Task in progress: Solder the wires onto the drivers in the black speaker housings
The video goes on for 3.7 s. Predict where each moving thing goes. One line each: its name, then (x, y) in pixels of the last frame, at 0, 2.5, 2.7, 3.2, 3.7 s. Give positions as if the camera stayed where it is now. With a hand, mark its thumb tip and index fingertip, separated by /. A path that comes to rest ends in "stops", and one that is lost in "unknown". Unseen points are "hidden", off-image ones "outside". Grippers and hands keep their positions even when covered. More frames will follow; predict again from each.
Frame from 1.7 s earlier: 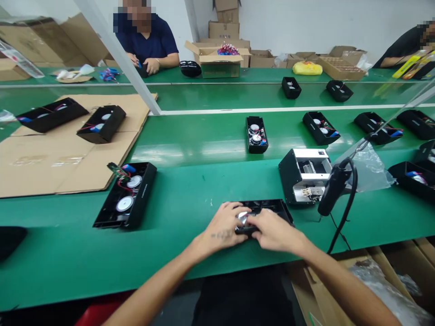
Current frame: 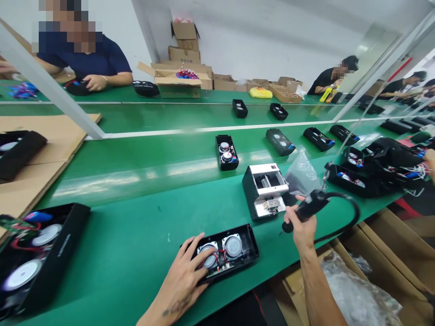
black corded electric screwdriver: (306, 210) hidden (318, 198) (319, 202) (293, 188)
left hand: (207, 276)/(205, 275) (216, 278)/(210, 277) (210, 283)/(208, 281) (230, 270)/(231, 259) (229, 267)/(231, 260)

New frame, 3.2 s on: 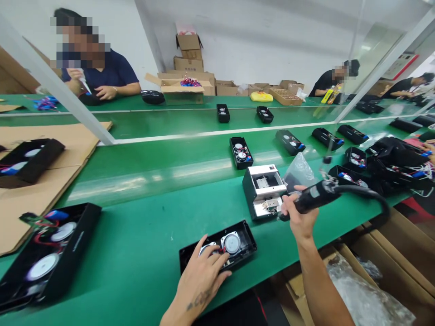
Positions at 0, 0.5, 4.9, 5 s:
black speaker housing with two drivers: (219, 250) (218, 250) (206, 159) (206, 159)
black corded electric screwdriver: (311, 199) (286, 187) (281, 202) (281, 202)
right hand: (281, 196)/(291, 190) (266, 195)/(275, 190) (253, 275)/(235, 244) (260, 268)/(241, 242)

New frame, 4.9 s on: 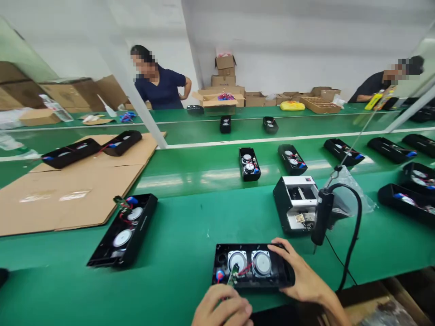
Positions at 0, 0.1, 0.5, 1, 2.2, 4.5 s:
black speaker housing with two drivers: (253, 266) (258, 266) (256, 265) (252, 266) (258, 269) (255, 256)
black corded electric screwdriver: (322, 216) (322, 216) (322, 216) (322, 216) (322, 216) (371, 217)
right hand: (287, 289)/(268, 251) (296, 284)/(274, 251) (254, 282)/(245, 268) (268, 260)/(262, 254) (264, 298)/(256, 301) (337, 206)/(349, 206)

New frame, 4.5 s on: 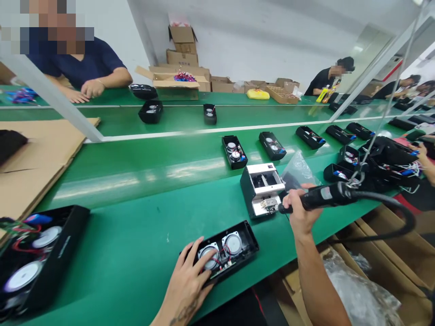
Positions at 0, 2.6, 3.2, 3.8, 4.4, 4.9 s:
black corded electric screwdriver: (315, 198) (282, 238) (290, 187) (292, 240) (282, 240) (282, 240)
left hand: (217, 279)/(208, 278) (218, 280)/(212, 276) (233, 275)/(231, 260) (231, 268)/(229, 266) stops
right hand: (290, 191)/(300, 190) (260, 222)/(268, 212) (270, 192)/(277, 190) (268, 241)/(272, 230) (256, 242)/(261, 233) unknown

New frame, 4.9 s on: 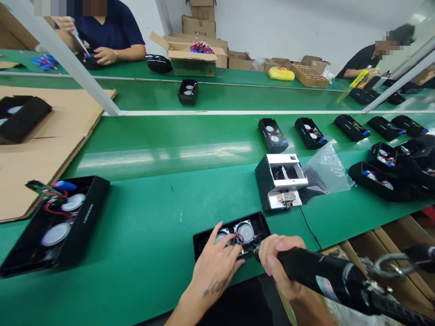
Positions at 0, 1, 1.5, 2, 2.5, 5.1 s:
black speaker housing with two drivers: (232, 240) (232, 237) (233, 244) (236, 245) (238, 242) (219, 138)
black speaker housing with two drivers: hidden (104, 265) (104, 265) (104, 265) (104, 265) (55, 298)
black corded electric screwdriver: (315, 245) (318, 248) (330, 266) (332, 263) (315, 253) hidden
left hand: (243, 256)/(241, 253) (245, 256)/(243, 251) (244, 256)/(243, 260) (243, 256)/(242, 251) (242, 255)/(240, 254) (122, 295)/(111, 280)

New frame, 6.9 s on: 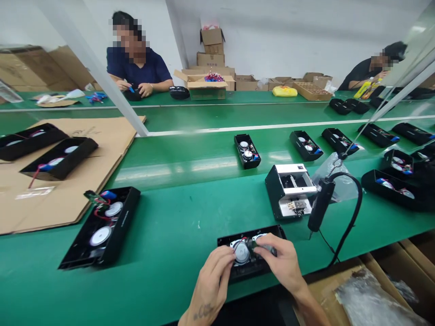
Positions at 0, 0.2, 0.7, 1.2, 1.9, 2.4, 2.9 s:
black speaker housing with two drivers: (251, 251) (253, 251) (254, 252) (254, 252) (253, 231) (255, 242) (254, 251)
left hand: (228, 262)/(237, 258) (229, 267)/(240, 263) (243, 279)/(241, 267) (244, 277)/(245, 265) (245, 253)/(234, 248) (244, 270)/(243, 263) (246, 277)/(240, 270)
right hand: (255, 249)/(254, 248) (263, 262)/(250, 269) (263, 270)/(251, 277) (259, 275)/(249, 275) (247, 249)/(240, 240) (261, 243)/(256, 231) (309, 207)/(317, 200)

